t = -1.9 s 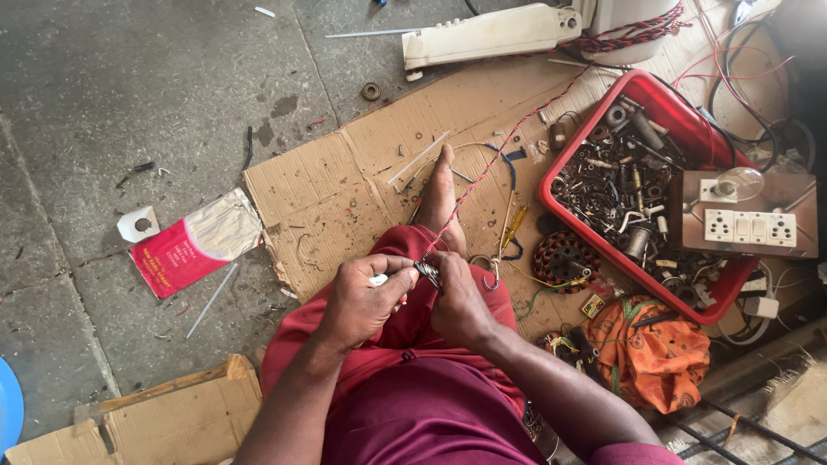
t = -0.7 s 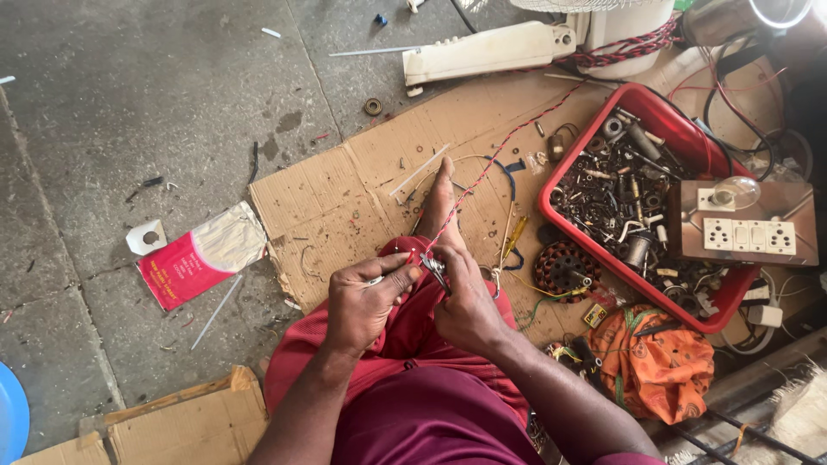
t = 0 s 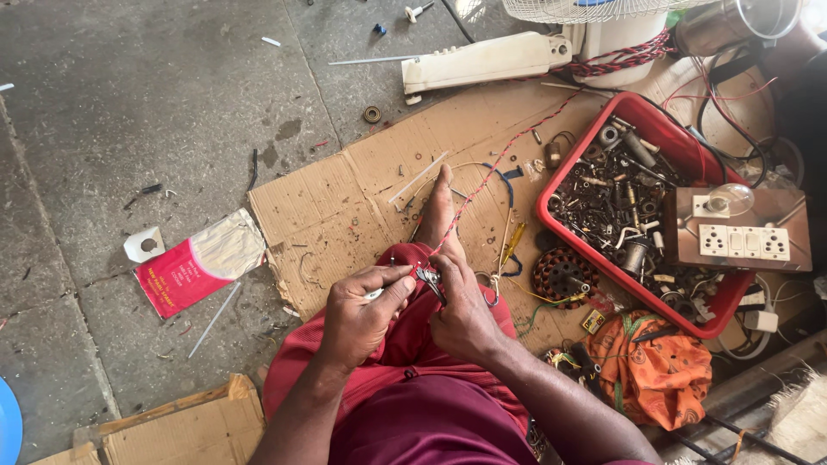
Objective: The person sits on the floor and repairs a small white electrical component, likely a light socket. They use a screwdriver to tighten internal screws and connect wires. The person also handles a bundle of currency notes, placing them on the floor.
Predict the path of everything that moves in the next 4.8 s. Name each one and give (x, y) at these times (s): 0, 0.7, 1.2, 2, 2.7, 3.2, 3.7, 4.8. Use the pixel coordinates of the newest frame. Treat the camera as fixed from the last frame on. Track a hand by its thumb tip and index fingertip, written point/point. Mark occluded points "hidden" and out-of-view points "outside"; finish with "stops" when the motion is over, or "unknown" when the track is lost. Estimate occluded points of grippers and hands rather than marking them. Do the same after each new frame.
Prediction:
red-handled wire stripper: (433, 284) (433, 286) (435, 286) (508, 292) (482, 350) stops
small white electrical component: (373, 294) (382, 292) (385, 292) (371, 290) (401, 298) (412, 292) (419, 287) hidden
twisted red and black wire: (488, 176) (494, 177) (496, 179) (488, 185) (519, 187) (504, 146) (471, 169) hidden
left hand: (409, 283)/(414, 269) (414, 286)/(415, 279) (419, 285)/(419, 277) (403, 277)/(412, 274) (429, 294)/(432, 286) (441, 293)/(442, 286) (452, 284)/(449, 280) unknown
right hand: (445, 310)/(434, 254) (446, 313)/(438, 259) (447, 304)/(440, 273) (505, 324)/(516, 277) (452, 299)/(443, 285) (464, 295)/(459, 299) (464, 275)/(452, 287) unknown

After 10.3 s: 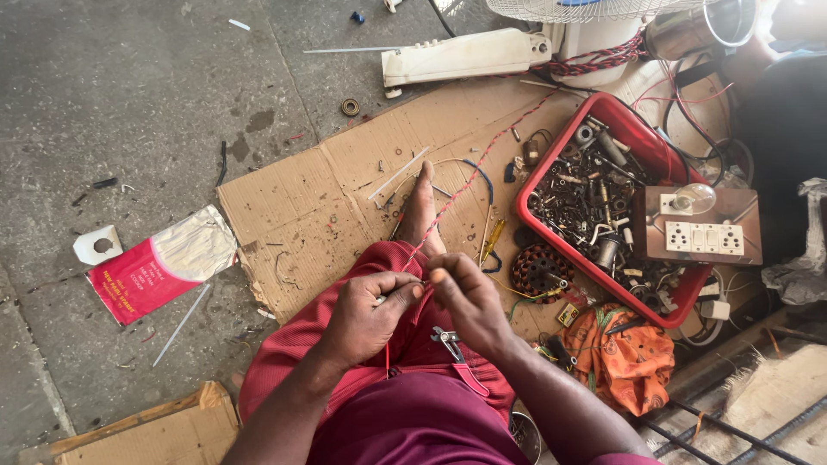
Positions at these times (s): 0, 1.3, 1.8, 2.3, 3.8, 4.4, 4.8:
small white electrical component: (380, 300) (340, 313) (337, 310) (344, 321) (356, 319) (360, 324) (361, 329)
twisted red and black wire: (474, 174) (460, 188) (459, 173) (473, 174) (462, 202) (454, 238) (437, 250)
left hand: (418, 288)/(423, 282) (332, 283)/(341, 286) (327, 282)/(337, 284) (337, 290)/(347, 296) (349, 288)/(357, 292) (354, 286)/(362, 291) (356, 289)/(362, 295)
right hand: (439, 272)/(433, 278) (393, 161)/(394, 162) (392, 154)/(397, 155) (406, 201)/(409, 200) (478, 245)/(478, 240) (655, 325)/(660, 320) (557, 458)/(551, 448)

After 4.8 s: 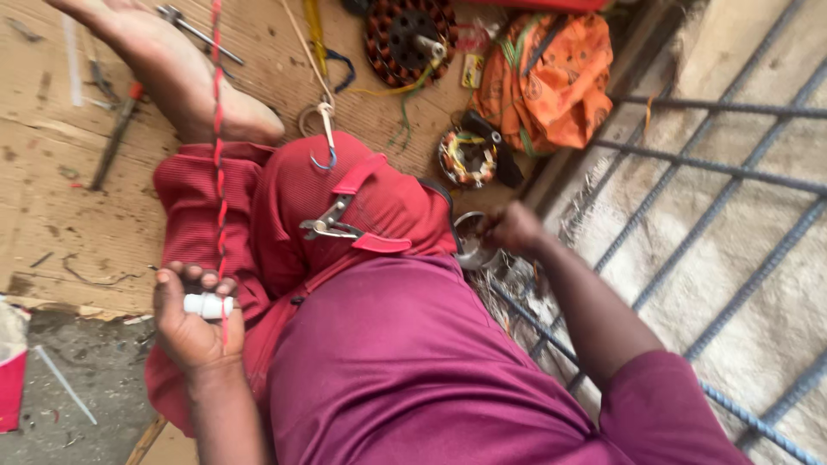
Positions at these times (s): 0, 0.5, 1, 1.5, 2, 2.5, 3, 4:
small white electrical component: (208, 306) (199, 298) (200, 288) (199, 290) (197, 292) (186, 297) stops
twisted red and black wire: (218, 129) (203, 82) (191, 23) (193, 27) outside outside outside outside
left hand: (156, 276)/(173, 271) (148, 268)/(165, 262) (154, 262)/(169, 256) (154, 263)/(168, 257) (155, 265)/(167, 258) (144, 267)/(156, 263) (143, 266)/(159, 261) (149, 262)/(167, 258)
right hand: (485, 239)/(478, 231) (415, 115)/(414, 110) (301, 34)/(298, 25) (295, 38)/(289, 25) (300, 40)/(297, 35) (301, 8)/outside (114, 79)/(100, 75) (130, 82)/(97, 77)

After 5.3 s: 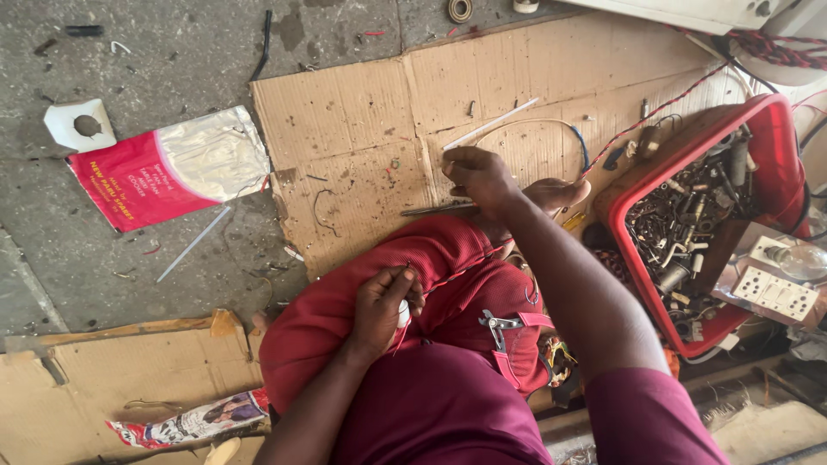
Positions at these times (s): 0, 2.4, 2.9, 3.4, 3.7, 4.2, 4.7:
small white electrical component: (403, 313) hidden hidden hidden (405, 281) (490, 360) hidden
twisted red and black wire: (594, 163) hidden hidden hidden hidden (706, 254) (638, 183)

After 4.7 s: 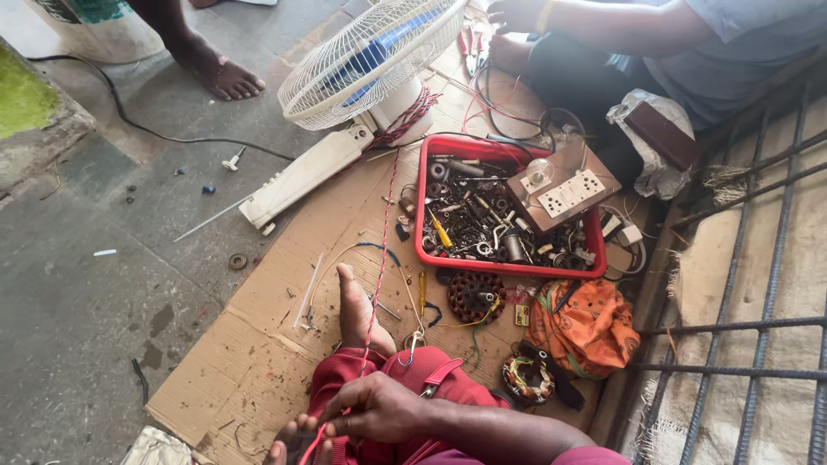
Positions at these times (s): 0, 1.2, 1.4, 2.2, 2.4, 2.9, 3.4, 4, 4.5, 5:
twisted red and black wire: (382, 265) (348, 293) (346, 292) (333, 300) (330, 295) (332, 291) stops
left hand: (296, 422)/(308, 408) (306, 420)/(306, 413) (300, 419)/(298, 413) (296, 423)/(291, 417) (313, 417)/(315, 404) (319, 419)/(323, 403) (331, 420)/(336, 406) (313, 420)/(321, 408) stops
right hand: (331, 433)/(324, 426) (337, 404)/(331, 402) (337, 402)/(332, 400) (346, 382)/(334, 372) (346, 382)/(335, 368) (335, 395)/(330, 391) (341, 386)/(339, 385) (357, 373)/(338, 379) (350, 382)/(339, 388) (351, 377)/(334, 383)

